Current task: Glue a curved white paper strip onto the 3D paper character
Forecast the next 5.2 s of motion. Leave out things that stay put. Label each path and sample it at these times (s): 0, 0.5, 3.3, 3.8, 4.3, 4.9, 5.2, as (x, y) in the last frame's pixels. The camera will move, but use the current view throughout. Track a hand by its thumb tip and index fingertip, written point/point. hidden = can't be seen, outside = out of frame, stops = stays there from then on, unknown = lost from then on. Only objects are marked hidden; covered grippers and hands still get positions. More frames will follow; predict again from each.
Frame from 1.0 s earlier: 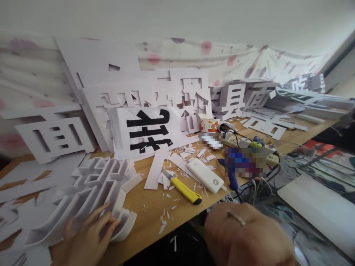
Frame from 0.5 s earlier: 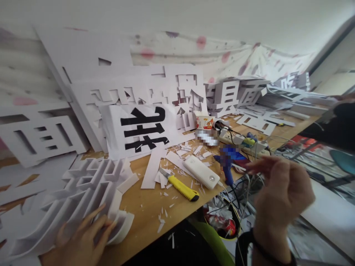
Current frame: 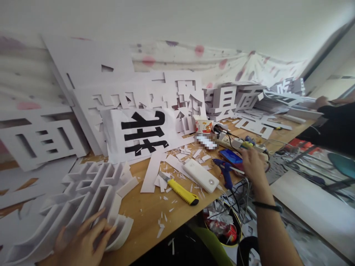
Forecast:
left hand: (107, 228)/(107, 232) (106, 228)/(106, 234) (108, 226)/(110, 234) (109, 226)/(111, 234) stops
right hand: (244, 150)/(244, 148) (242, 156)/(238, 153) unknown

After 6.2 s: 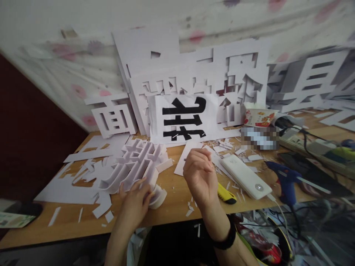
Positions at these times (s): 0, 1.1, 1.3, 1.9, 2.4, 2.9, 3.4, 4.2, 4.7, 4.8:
right hand: (204, 150)/(209, 158) (198, 151)/(197, 161) (162, 161)/(162, 158) (153, 165)/(154, 161) (153, 170)/(155, 163) (152, 172)/(154, 163) (152, 172)/(155, 161) (152, 171)/(154, 162) stops

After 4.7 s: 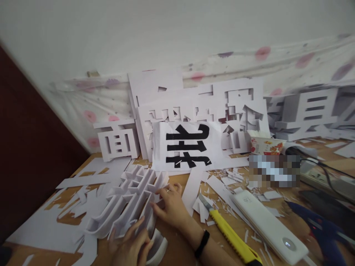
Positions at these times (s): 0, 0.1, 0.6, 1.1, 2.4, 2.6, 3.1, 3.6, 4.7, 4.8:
right hand: (151, 205)/(155, 197) (152, 205)/(155, 197) (151, 205)/(155, 196) (151, 205)/(155, 196) (147, 212)/(154, 197) (148, 211)/(154, 198) (158, 195)/(154, 200) (163, 188)/(162, 191) (154, 199)/(159, 197) (153, 201)/(159, 197)

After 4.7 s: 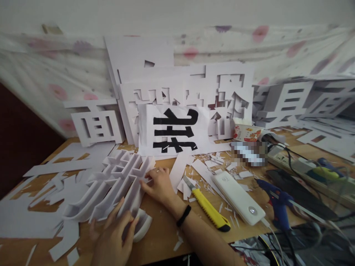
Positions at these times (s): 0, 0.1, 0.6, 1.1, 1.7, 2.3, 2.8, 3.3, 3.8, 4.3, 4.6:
right hand: (140, 183)/(145, 180) (138, 184)/(145, 180) (134, 190)/(146, 182) (134, 190)/(145, 183) (131, 194)/(144, 186) (129, 199)/(144, 187) (148, 171)/(146, 183) (144, 173)/(136, 184) (141, 176)/(138, 190) (140, 178)/(139, 189) (145, 173)/(139, 183)

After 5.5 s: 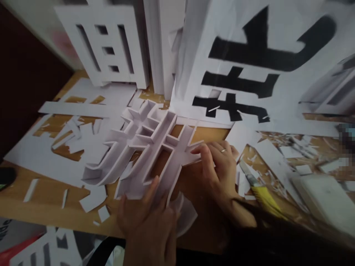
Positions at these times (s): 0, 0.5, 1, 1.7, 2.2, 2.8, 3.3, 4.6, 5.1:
white 3D paper character: (144, 151) (147, 148) (148, 147) (147, 156) (144, 165) (141, 161) (142, 160) (140, 163) (139, 161)
curved white paper strip: (183, 213) (179, 191) (183, 204) (181, 214) (182, 220) (178, 212) (178, 209) stops
right hand: (203, 146)/(191, 155) (190, 149)/(187, 159) (182, 156)/(184, 161) (186, 153)/(185, 164) (182, 164)/(176, 168) (171, 166)/(173, 166) stops

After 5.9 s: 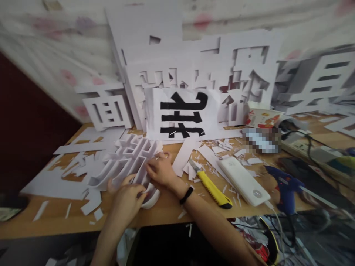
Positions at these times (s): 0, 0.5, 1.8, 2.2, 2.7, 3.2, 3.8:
white 3D paper character: (125, 162) (126, 161) (131, 159) (127, 158) (121, 166) (118, 168) (122, 171)
curved white paper strip: (150, 196) (151, 195) (148, 184) (149, 191) (148, 197) (148, 194) (135, 211)
blue hot glue gun: (285, 185) (285, 185) (285, 185) (285, 185) (285, 185) (286, 185) (224, 201)
left hand: (143, 190)/(145, 198) (144, 193)/(147, 197) (142, 182)/(143, 176) (142, 181)/(145, 177) (140, 181)/(143, 177) (151, 201)/(152, 197) (132, 224)/(139, 224)
right hand: (146, 166)/(148, 169) (146, 165)/(149, 170) (149, 163)/(146, 168) (148, 161)/(146, 166) (215, 205)/(220, 221) (275, 187)/(281, 196) (214, 207)/(215, 212)

